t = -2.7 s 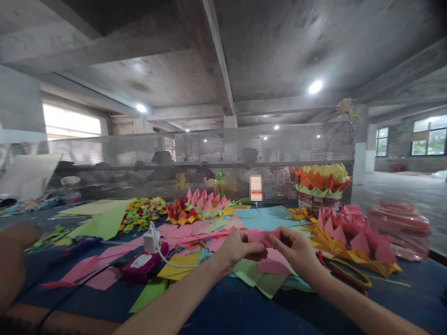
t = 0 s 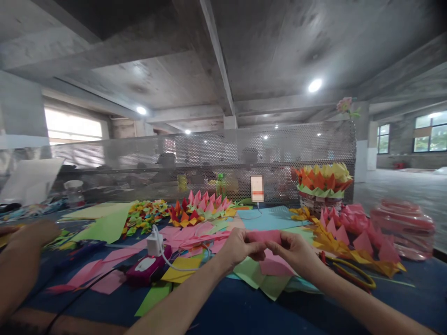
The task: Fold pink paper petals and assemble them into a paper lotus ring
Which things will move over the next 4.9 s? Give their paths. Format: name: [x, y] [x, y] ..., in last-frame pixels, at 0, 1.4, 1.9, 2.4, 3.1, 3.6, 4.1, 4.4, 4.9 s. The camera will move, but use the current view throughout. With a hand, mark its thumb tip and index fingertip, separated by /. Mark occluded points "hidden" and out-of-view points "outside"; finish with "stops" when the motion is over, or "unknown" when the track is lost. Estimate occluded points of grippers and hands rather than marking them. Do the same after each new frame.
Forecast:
small pink folding paper: [263, 237] hidden hidden [256, 238] [252, 233] [258, 237] stops
right hand: [267, 243]/[275, 251] [262, 191]/[263, 191] [262, 191]/[264, 190] [264, 189]/[266, 188] [253, 237]/[257, 241] [263, 244]/[266, 247] [263, 245]/[267, 248] [265, 243]/[271, 248] [267, 240]/[268, 246]

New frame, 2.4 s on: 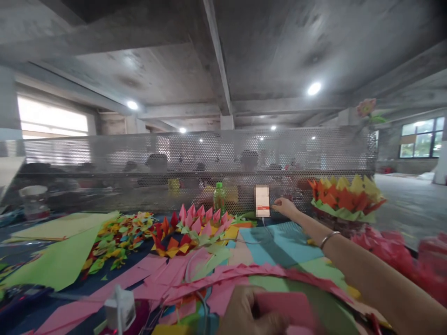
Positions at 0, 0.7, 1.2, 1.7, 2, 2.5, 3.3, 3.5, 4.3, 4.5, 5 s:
small pink folding paper: [285, 310] [279, 302] [287, 304] [284, 302] [284, 299] [282, 297] [286, 320] [287, 331] outside outside [293, 298]
left hand: [296, 321]/[289, 324] [296, 327]/[286, 323] [300, 334]/[282, 333] [284, 320]/[268, 327] [277, 314]/[270, 323] [272, 308]/[267, 318] [290, 323]/[284, 322] [291, 328]/outside outside outside [298, 291]/[289, 303]
right hand: [273, 204]/[274, 203] [285, 317]/[287, 313] [296, 320]/[297, 319] [294, 317]/[298, 319] [296, 314]/[304, 320] [298, 305]/[299, 315] [307, 317]/[289, 304] [307, 317]/[289, 300] [302, 323]/[303, 325] [301, 314]/[303, 323] [306, 282]/[307, 293]

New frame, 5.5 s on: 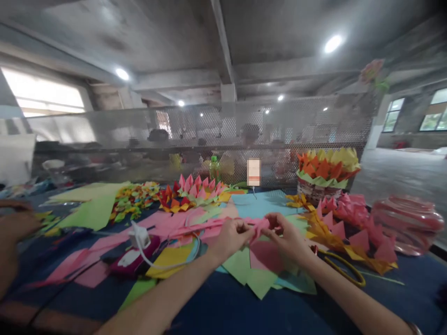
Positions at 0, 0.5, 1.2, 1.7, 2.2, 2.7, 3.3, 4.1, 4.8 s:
small pink folding paper: [259, 229] [254, 234] [247, 227] [249, 228] [253, 231] stops
left hand: [255, 232]/[250, 239] [252, 236]/[246, 241] [253, 239]/[249, 228] [256, 245]/[254, 228] [257, 245]/[256, 230] [258, 244]/[255, 229] [258, 244]/[257, 232] [258, 238]/[252, 241] [250, 236]/[246, 240]
right hand: [264, 230]/[267, 224] [258, 236]/[255, 229] [259, 243]/[253, 244] [257, 238]/[260, 238] [258, 236]/[263, 240] [257, 237]/[262, 239] [259, 236]/[266, 229] [256, 236]/[266, 225] [257, 237]/[262, 224]

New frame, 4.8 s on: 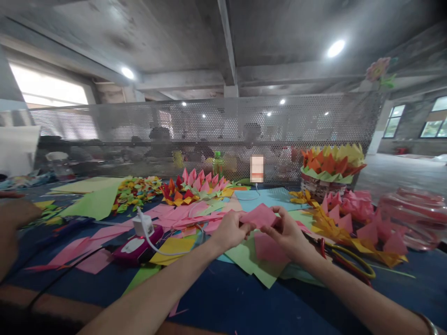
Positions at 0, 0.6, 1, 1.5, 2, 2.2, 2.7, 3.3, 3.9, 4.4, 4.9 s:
left hand: [256, 225]/[252, 229] [256, 219]/[253, 223] [261, 224]/[260, 222] [256, 217]/[255, 217] [261, 225]/[257, 225] [262, 226]/[256, 226] [265, 227]/[260, 228] [266, 226]/[263, 234] [266, 226]/[261, 233] [266, 227]/[264, 229] [267, 228]/[262, 232]
right hand: [263, 225]/[268, 214] [263, 227]/[265, 218] [261, 229]/[263, 217] [268, 225]/[260, 223] [266, 222]/[267, 225] [265, 222]/[269, 226] [266, 221]/[270, 227] [267, 221]/[271, 225] [267, 221]/[271, 224] [267, 223]/[277, 218] [264, 225]/[271, 208]

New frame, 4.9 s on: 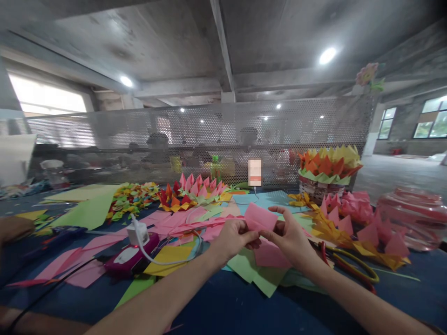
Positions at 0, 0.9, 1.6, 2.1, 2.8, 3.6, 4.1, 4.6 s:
left hand: [265, 232]/[261, 237] [258, 230]/[248, 237] [248, 215]/[244, 218] [254, 222]/[248, 225] [259, 227]/[256, 229] [263, 235]/[259, 231] [265, 235]/[260, 229] [264, 236]/[258, 227]
right hand: [263, 230]/[269, 212] [267, 222]/[268, 212] [267, 234]/[254, 229] [261, 235]/[255, 231] [264, 229]/[266, 234] stops

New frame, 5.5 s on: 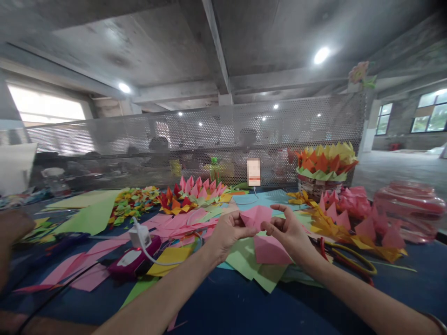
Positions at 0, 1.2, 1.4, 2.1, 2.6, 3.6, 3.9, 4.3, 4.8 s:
left hand: [261, 231]/[255, 221] [263, 229]/[259, 233] [263, 232]/[258, 234] [261, 231]/[254, 234] [257, 225]/[252, 229] [253, 221]/[251, 221] [253, 222]/[251, 220] [256, 228]/[254, 222] [260, 233]/[261, 224]
right hand: [266, 222]/[271, 209] [262, 226]/[266, 214] [262, 226]/[266, 214] [264, 225]/[266, 215] [262, 226]/[266, 214] [268, 226]/[267, 209] [275, 231]/[254, 218] [262, 233]/[256, 233] [263, 227]/[267, 227]

